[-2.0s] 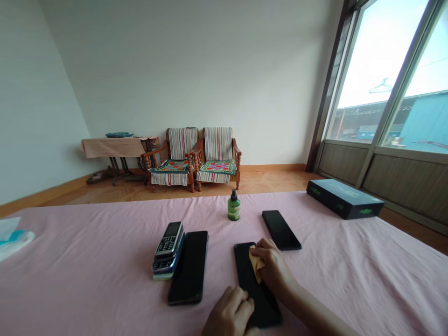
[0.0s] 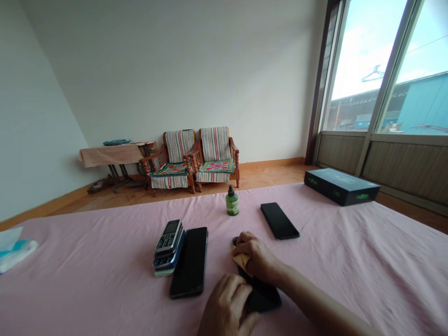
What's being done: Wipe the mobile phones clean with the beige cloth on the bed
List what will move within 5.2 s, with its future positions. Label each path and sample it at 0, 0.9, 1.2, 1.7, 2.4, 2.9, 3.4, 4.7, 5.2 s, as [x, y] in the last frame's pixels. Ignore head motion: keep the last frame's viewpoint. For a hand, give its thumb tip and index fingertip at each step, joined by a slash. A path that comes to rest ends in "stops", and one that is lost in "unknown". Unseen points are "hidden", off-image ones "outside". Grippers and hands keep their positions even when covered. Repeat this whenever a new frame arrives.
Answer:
black smartphone with blue edges: [255, 276] [257, 274] [254, 271] stops
beige cleaning cloth: [242, 261] [265, 309] [264, 290] [255, 273] [252, 275] [250, 272] [250, 245] [270, 285] [246, 251]
left hand: [248, 317]/[254, 294] [261, 334]/[247, 268] [254, 325]/[245, 267] [249, 320]/[244, 266] [245, 316]/[245, 268] [246, 315]/[243, 269] [247, 315]/[242, 266] [249, 315]/[242, 266] [247, 314]/[238, 259]
right hand: [245, 259]/[232, 261] [259, 321]/[245, 308] [263, 292]/[245, 288] [251, 266]/[242, 271] [248, 265]/[236, 268] [245, 267]/[236, 270] [248, 240]/[239, 241] [275, 283]/[255, 284] [248, 248]/[234, 248]

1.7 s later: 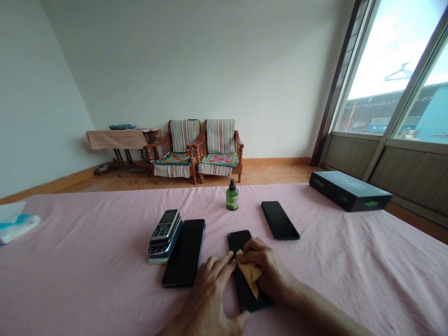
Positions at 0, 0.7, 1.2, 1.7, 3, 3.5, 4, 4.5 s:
beige cleaning cloth: [249, 272] [246, 273] [245, 270] [247, 242] [264, 286] [242, 248] [266, 297] [257, 262]
left hand: [239, 318]/[239, 263] [235, 314]/[239, 266] [236, 313]/[238, 267] [237, 313]/[237, 264] [240, 314]/[236, 263] [237, 312]/[233, 255] [239, 313]/[236, 260] [239, 313]/[237, 259]
right hand: [246, 264]/[236, 268] [243, 263]/[230, 265] [239, 264]/[230, 267] [245, 237]/[236, 237] [269, 284]/[248, 283] [244, 245]/[229, 244] [255, 290]/[247, 294] [252, 256]/[244, 258]

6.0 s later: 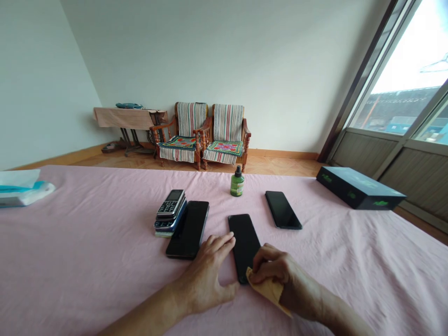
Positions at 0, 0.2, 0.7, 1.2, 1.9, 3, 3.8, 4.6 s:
black smartphone with blue edges: [246, 246] [245, 246] [246, 246] [245, 246] [241, 245] [241, 249] [244, 255] [244, 253]
beige cleaning cloth: [269, 289] [262, 294] [268, 293] [271, 287] [265, 278] [235, 228] [249, 245] [273, 299]
left hand: [231, 287]/[238, 241] [231, 286]/[238, 241] [239, 293]/[237, 242] [239, 290]/[236, 240] [234, 284]/[245, 280] [232, 284]/[238, 290] [244, 295]/[243, 293] [238, 292]/[238, 280]
right hand: [256, 284]/[246, 291] [255, 289]/[244, 294] [261, 287]/[248, 293] [267, 286]/[254, 290] [262, 274]/[247, 273] [235, 224]/[224, 223] [246, 243]/[235, 242] [262, 296]/[252, 295]

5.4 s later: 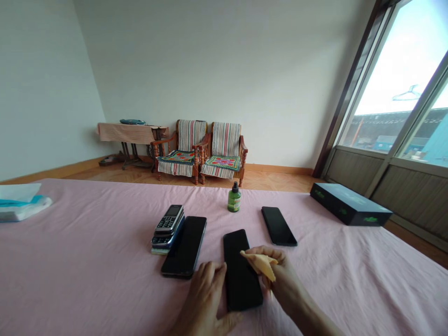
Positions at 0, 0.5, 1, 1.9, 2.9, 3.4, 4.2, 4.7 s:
black smartphone with blue edges: [241, 269] [240, 269] [238, 275] [234, 258] stops
beige cleaning cloth: [262, 264] [261, 265] [250, 278] [265, 249] [246, 240] [243, 267] [245, 250] [243, 262]
left hand: [232, 317]/[230, 268] [230, 293]/[226, 253] [222, 291]/[228, 265] [218, 286]/[228, 281] [226, 292]/[233, 263] [230, 291]/[237, 263] stops
right hand: [248, 260]/[245, 258] [248, 258]/[246, 258] [236, 271]/[239, 270] [263, 247]/[255, 238] [243, 237]/[235, 228] [236, 257]/[229, 247] [242, 244]/[234, 235] [241, 253]/[232, 244]

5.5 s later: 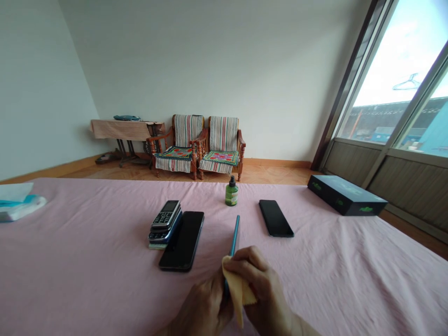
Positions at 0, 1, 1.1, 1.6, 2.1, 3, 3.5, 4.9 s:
beige cleaning cloth: [237, 290] [245, 223] [246, 219] [245, 220] [247, 223] [243, 232] [229, 299] [267, 231]
left hand: [231, 294]/[242, 278] [223, 287]/[231, 258] [224, 286]/[232, 258] [219, 289]/[230, 257] [218, 290]/[229, 253] [219, 287]/[230, 252] [231, 294]/[242, 278] [221, 281]/[216, 237]
right hand: [233, 279]/[223, 265] [245, 228]/[238, 231] [245, 226]/[237, 227] [248, 229]/[240, 231] [246, 227]/[240, 231] [243, 234]/[231, 225] [227, 294]/[216, 272] [258, 230]/[254, 227]

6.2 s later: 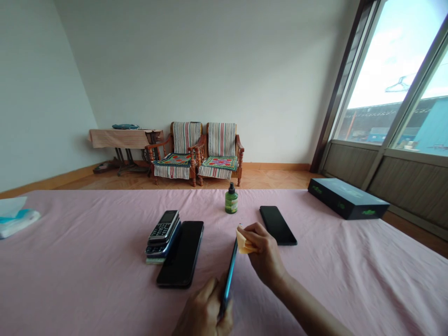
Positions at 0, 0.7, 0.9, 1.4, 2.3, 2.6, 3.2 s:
beige cleaning cloth: [244, 243] [236, 278] [238, 273] [234, 304] [233, 317] [239, 295] [238, 256]
left hand: [223, 300]/[233, 296] [222, 305]/[238, 282] [223, 302]/[238, 282] [227, 304]/[240, 280] [236, 311]/[244, 303] [222, 299]/[233, 296] [217, 288]/[225, 269]
right hand: [248, 242]/[234, 234] [245, 267]/[225, 257] [245, 264]/[226, 253] [243, 290]/[223, 271] [232, 321]/[222, 291] [246, 285]/[228, 266] [230, 258]/[223, 260]

